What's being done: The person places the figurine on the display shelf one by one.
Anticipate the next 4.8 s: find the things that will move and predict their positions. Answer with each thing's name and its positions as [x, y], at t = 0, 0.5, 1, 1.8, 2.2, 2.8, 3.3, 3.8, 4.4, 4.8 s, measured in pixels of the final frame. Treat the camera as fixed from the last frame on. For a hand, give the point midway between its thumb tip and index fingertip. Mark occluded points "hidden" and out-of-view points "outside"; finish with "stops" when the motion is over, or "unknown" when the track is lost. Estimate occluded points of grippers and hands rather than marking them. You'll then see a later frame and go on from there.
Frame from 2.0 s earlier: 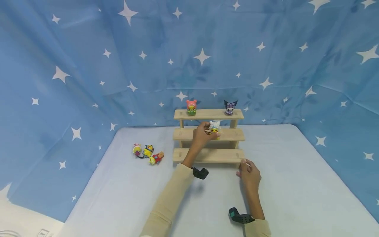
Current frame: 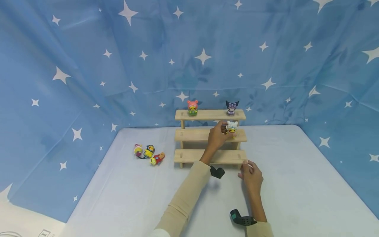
left hand: [235, 129] [235, 129] [235, 128] [235, 128] [232, 128] [208, 137] [185, 144] [166, 152] [161, 157] [161, 157]

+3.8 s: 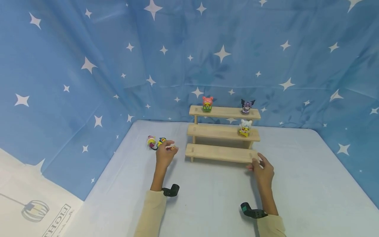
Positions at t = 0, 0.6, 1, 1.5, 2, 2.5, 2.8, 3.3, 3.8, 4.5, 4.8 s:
red figurine with yellow-green head: [169, 151] [169, 151] [169, 150] [169, 151] [170, 151] [171, 150] [172, 147] [172, 142] [172, 137] [177, 134] [182, 128]
left hand: [178, 146] [173, 151] [173, 151] [173, 151] [174, 152] [174, 151] [173, 147] [176, 142] [174, 136] [182, 132] [185, 128]

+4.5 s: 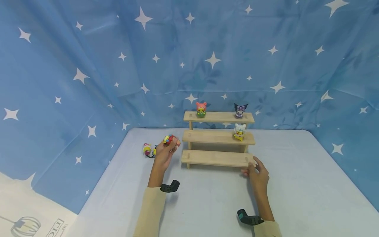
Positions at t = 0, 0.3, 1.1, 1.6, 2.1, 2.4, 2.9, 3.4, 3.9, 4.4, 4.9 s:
red figurine with yellow-green head: [171, 140] [176, 134] [196, 130] [202, 130] stops
left hand: [177, 138] [179, 134] [199, 129] [204, 130] [203, 130] [204, 130] [203, 130] [203, 130] [203, 130] [203, 130] [195, 131]

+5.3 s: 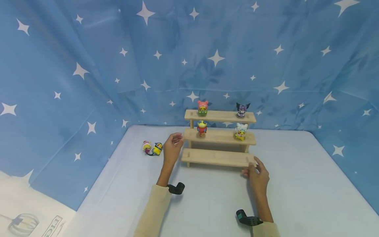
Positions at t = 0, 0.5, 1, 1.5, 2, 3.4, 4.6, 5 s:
black-hooded yellow figurine: [157, 149] [157, 147] [157, 148] [157, 148] [157, 148] [173, 142] [200, 150] [208, 150]
left hand: [185, 137] [162, 145] [159, 147] [159, 147] [159, 148] [175, 145] [202, 152] [211, 153]

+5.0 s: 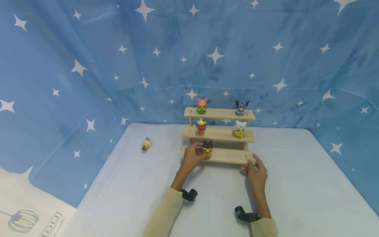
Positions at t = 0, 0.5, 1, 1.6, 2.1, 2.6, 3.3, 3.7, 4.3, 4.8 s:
black-hooded yellow figurine: [207, 148] [224, 151] [236, 151] stops
left hand: [210, 150] [227, 153] [237, 153] [241, 154] [241, 154] [242, 154] [242, 154] [242, 154] [239, 154] [227, 153]

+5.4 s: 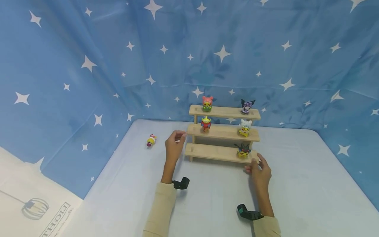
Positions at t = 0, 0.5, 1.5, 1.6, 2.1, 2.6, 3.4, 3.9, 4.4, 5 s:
pink and yellow figurine: [151, 140] [151, 140] [152, 139] [152, 139] [150, 138] [148, 139] [147, 138] [153, 138] [159, 140] [167, 137]
left hand: [188, 134] [156, 139] [153, 139] [153, 140] [152, 139] [151, 140] [152, 138] [157, 137] [162, 136] [174, 137]

